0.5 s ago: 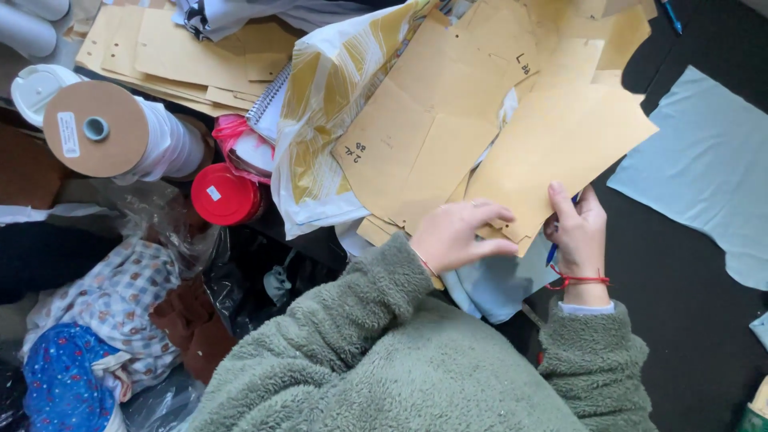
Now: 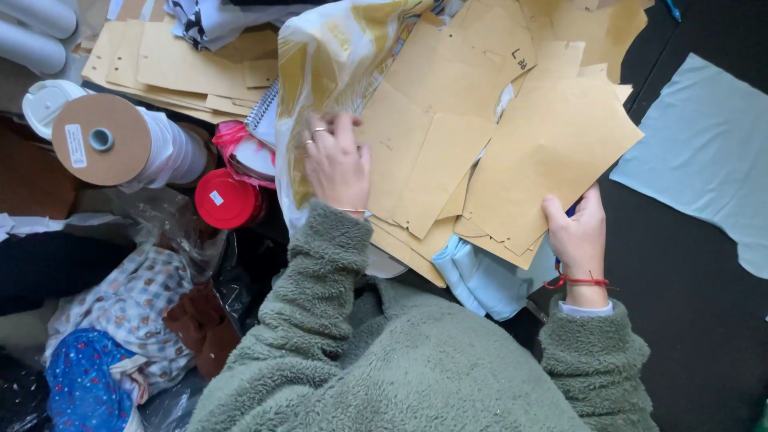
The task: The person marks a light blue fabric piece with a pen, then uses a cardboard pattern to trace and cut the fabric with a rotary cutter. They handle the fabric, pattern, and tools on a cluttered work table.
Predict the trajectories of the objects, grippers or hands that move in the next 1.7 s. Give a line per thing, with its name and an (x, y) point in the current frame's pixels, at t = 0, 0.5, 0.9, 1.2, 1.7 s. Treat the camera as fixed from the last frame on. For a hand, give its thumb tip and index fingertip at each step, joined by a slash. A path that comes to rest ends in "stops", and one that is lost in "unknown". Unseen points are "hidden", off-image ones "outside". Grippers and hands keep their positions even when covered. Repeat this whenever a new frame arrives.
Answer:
stack of tan cardboard pattern pieces: (550, 158) (546, 158) (570, 148) (578, 146) (582, 146)
large cardboard pattern marked 2XL: (396, 134) (405, 137) (405, 137) (416, 145) (449, 143)
small cardboard pattern marked S: (444, 168) (453, 164) (494, 179) (500, 176) (502, 177)
blue pen: (564, 234) (547, 242) (535, 248) (541, 245) (543, 246)
left hand: (373, 156)/(355, 126) (437, 173)/(416, 140) (473, 183)/(479, 176) (365, 147)/(344, 118) (426, 153)/(421, 120)
right hand: (549, 196)/(563, 173) (534, 192)/(549, 170) (537, 191)/(548, 171) (544, 189)/(557, 168) (547, 192)/(558, 169)

